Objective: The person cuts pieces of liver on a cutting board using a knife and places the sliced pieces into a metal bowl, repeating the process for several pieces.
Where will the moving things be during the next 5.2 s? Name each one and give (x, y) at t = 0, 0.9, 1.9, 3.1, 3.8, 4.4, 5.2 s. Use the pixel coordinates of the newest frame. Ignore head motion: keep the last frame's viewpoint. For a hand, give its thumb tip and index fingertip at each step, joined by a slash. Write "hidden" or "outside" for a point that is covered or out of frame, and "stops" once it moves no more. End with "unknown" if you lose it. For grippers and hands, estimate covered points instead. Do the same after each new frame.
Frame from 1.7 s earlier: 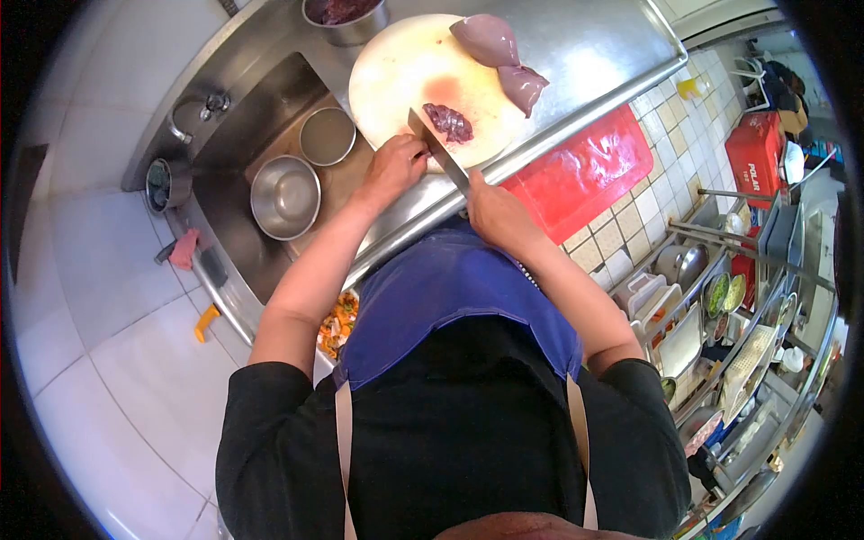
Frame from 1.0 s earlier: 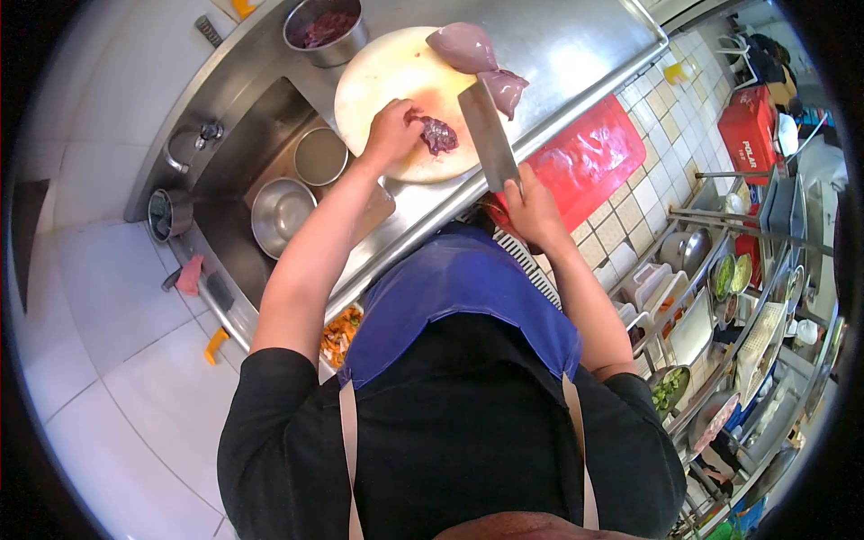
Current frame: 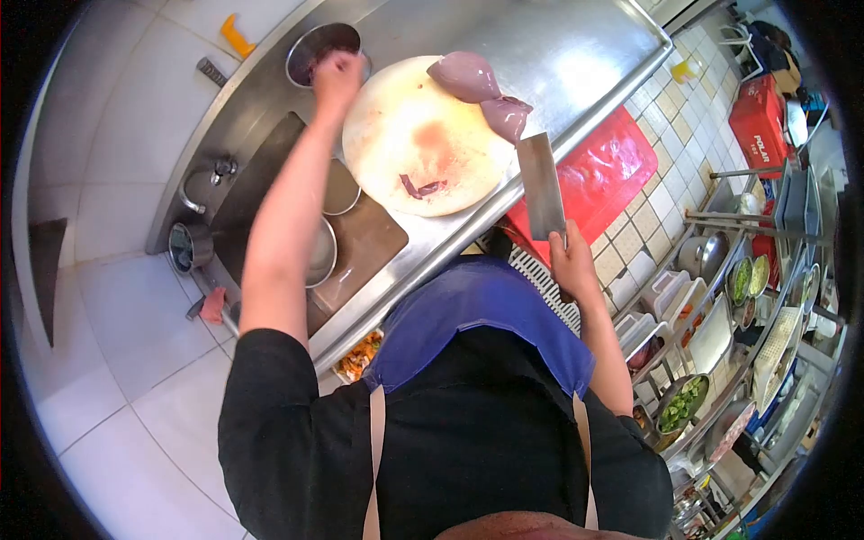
steel cleaver with wooden handle: (543, 192) (517, 183) (501, 151) (529, 175) (512, 148) (485, 168) (598, 210)
left hand: (361, 53)/(359, 62) (413, 191)/(414, 188) (265, 239)/(258, 240) (345, 236)/(351, 243) (279, 261)/(284, 267) (300, 34)/(285, 34) (502, 132)/(504, 108)
right hand: (553, 232)/(558, 229) (550, 226)/(541, 204) (550, 175)/(526, 160) (563, 208)/(545, 187) (555, 177)/(535, 158) (522, 217)/(512, 192) (602, 257)/(607, 237)

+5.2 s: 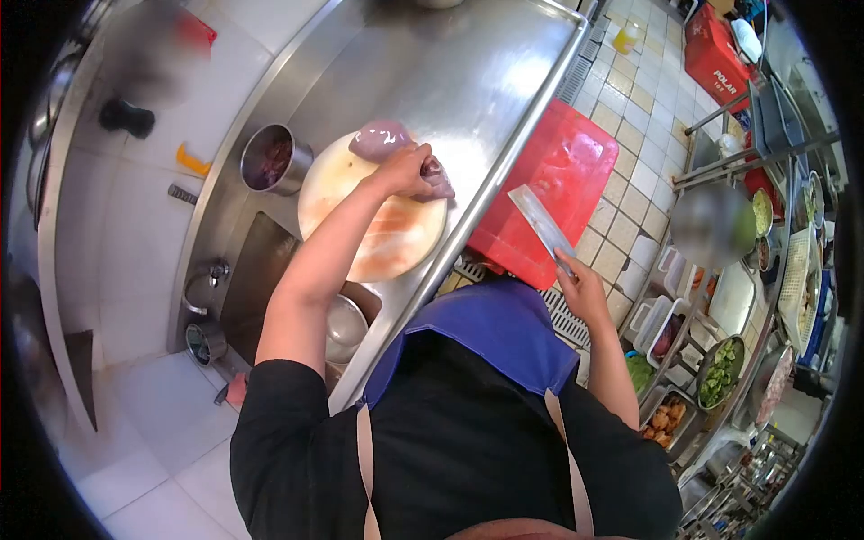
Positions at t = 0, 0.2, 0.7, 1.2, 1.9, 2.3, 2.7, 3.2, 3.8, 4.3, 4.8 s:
steel cleaver with wooden handle: (543, 225) (530, 221) (513, 221) (507, 226) (496, 235) (488, 237) (497, 235) (484, 232) (500, 231) (485, 223) (442, 212)
medium chunk of raw liver: (433, 180) (425, 187) (380, 214) (384, 218) (378, 212) (377, 213) (380, 208) (383, 212) (374, 199) (405, 218) (406, 218)
left hand: (427, 184)/(424, 160) (416, 200)/(413, 163) (379, 205)/(367, 202) (402, 251)/(395, 233) (372, 216)/(371, 216) (371, 211)/(366, 214) (380, 220)/(364, 209) (380, 226)/(376, 217) (357, 197)/(363, 190) (395, 223)/(384, 206) (398, 215)/(381, 197)
right hand: (559, 269)/(560, 248) (548, 263)/(547, 241) (535, 260)/(531, 238) (531, 265)/(527, 242) (523, 271)/(519, 249) (517, 270)/(513, 250) (523, 269)/(518, 249) (516, 264)/(510, 245) (526, 266)/(522, 249) (511, 247)/(505, 248) (458, 235)/(455, 241)

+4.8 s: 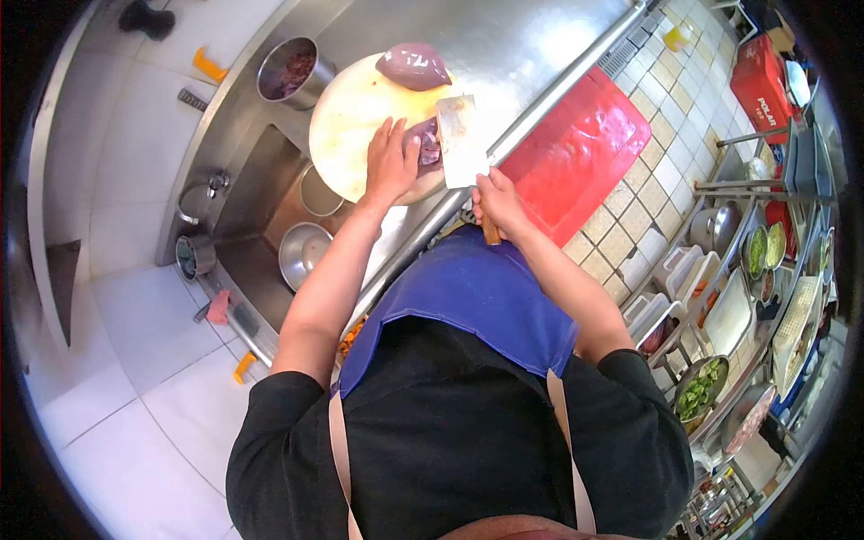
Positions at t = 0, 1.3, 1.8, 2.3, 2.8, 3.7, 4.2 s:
steel cleaver with wooden handle: (463, 144) (449, 156) (438, 143) (425, 139) (422, 144) (407, 204) (407, 210)
medium chunk of raw liver: (424, 144) (417, 148) hidden hidden hidden (403, 151) (398, 162)
right hand: (476, 171)/(471, 177) (462, 183)/(461, 188) (450, 171)/(448, 175) (435, 166)/(439, 173) (429, 172)/(430, 176) (420, 210)/(427, 212) (435, 219)/(442, 211)

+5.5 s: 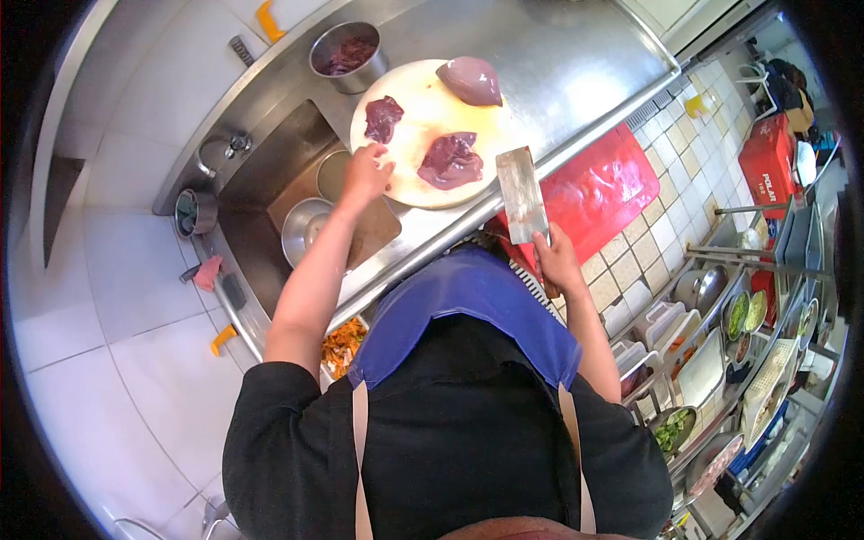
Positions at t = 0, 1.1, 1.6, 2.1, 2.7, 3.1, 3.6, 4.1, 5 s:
steel cleaver with wooden handle: (522, 198) (491, 166) (485, 161) (480, 161) (476, 183) (473, 178) (470, 198) (517, 216) (467, 158)
medium chunk of raw liver: (451, 161) (474, 152) (471, 155) (471, 157) (468, 157) (465, 157) (469, 158) (473, 159) (448, 150)
left hand: (393, 161)/(385, 148) (467, 151)/(458, 125) stops
right hand: (534, 228)/(534, 235) (495, 192)/(491, 196) (491, 189)/(487, 193) (484, 189)/(481, 194) (477, 206)/(475, 212) (472, 202)/(471, 209) (475, 222)/(474, 224) (531, 245)/(528, 241) (472, 187)/(471, 190)

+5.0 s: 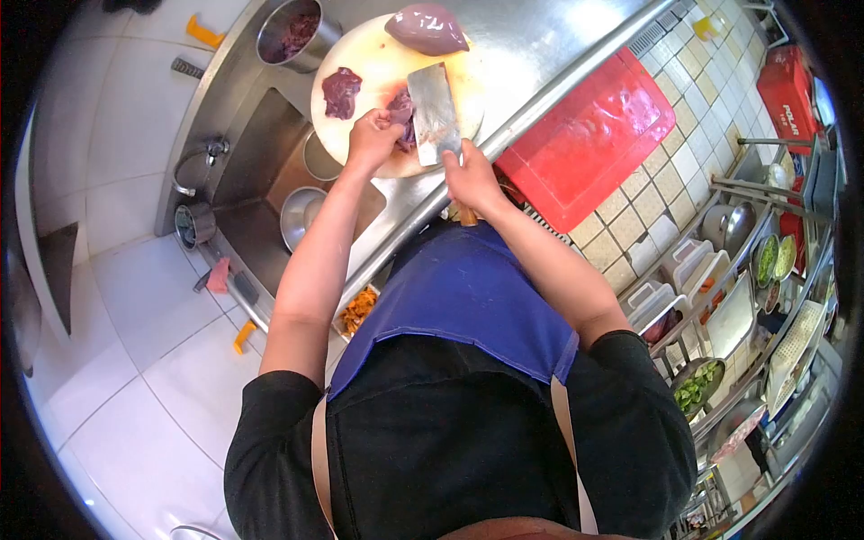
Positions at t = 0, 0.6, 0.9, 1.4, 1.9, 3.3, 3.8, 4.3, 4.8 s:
steel cleaver with wooden handle: (435, 117) (431, 136) (425, 120) (423, 164) (427, 131) (457, 108) (495, 142) (481, 124) (502, 135)
medium chunk of raw liver: (402, 117) (406, 118) (405, 113) (391, 116) (381, 119) (332, 124) (398, 125) (402, 128) (407, 132)
small liver slice: hidden hidden (414, 112) (414, 112) (414, 112) (414, 112) (414, 112) (414, 112) (428, 83)
left hand: (402, 125)/(399, 115) (404, 123)/(393, 120) (406, 120)/(395, 117) (390, 104)/(388, 112) (370, 109)/(373, 113) (306, 113)/(313, 113) (378, 122)/(373, 106) (388, 132)/(382, 109) (432, 90)/(427, 80)
right hand: (445, 149)/(446, 151) (436, 168)/(441, 169) (425, 153)/(431, 155) (438, 198)/(446, 196) (438, 174)/(442, 170) (487, 150)/(496, 142) (519, 184)/(525, 183) (511, 164)/(519, 158) (525, 172)/(532, 171)

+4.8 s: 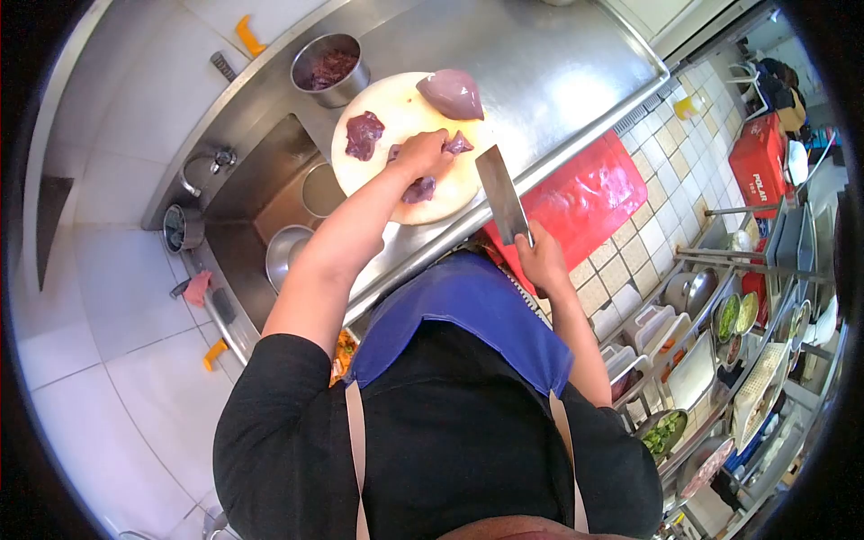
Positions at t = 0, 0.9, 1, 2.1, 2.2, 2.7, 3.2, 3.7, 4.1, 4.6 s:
steel cleaver with wooden handle: (504, 198) (503, 201) (503, 202) (506, 192) (512, 196) (521, 197) (514, 207) (523, 206) (510, 204) (457, 188)
medium chunk of raw liver: (417, 184) (417, 176) (429, 165) (436, 170) (440, 173) (438, 161) (432, 171) (461, 169) (409, 185) (419, 185)
small liver slice: (456, 143) (360, 105) stops
left hand: (447, 150)/(443, 140) (423, 173)/(424, 161) (434, 160)/(437, 153) (443, 167)/(440, 161) (448, 166)/(447, 157) (450, 189)/(450, 178) (443, 159)/(437, 157) (464, 147)/(470, 145) (388, 188)/(385, 185) (423, 177)/(418, 152)
right hand: (520, 232)/(525, 232) (516, 237)/(517, 239) (516, 237)/(515, 240) (513, 223)/(509, 229) (518, 227)/(515, 233) (525, 229)/(522, 234) (521, 240)/(517, 244) (526, 238)/(522, 243) (519, 236)/(515, 240) (464, 217)/(461, 222)

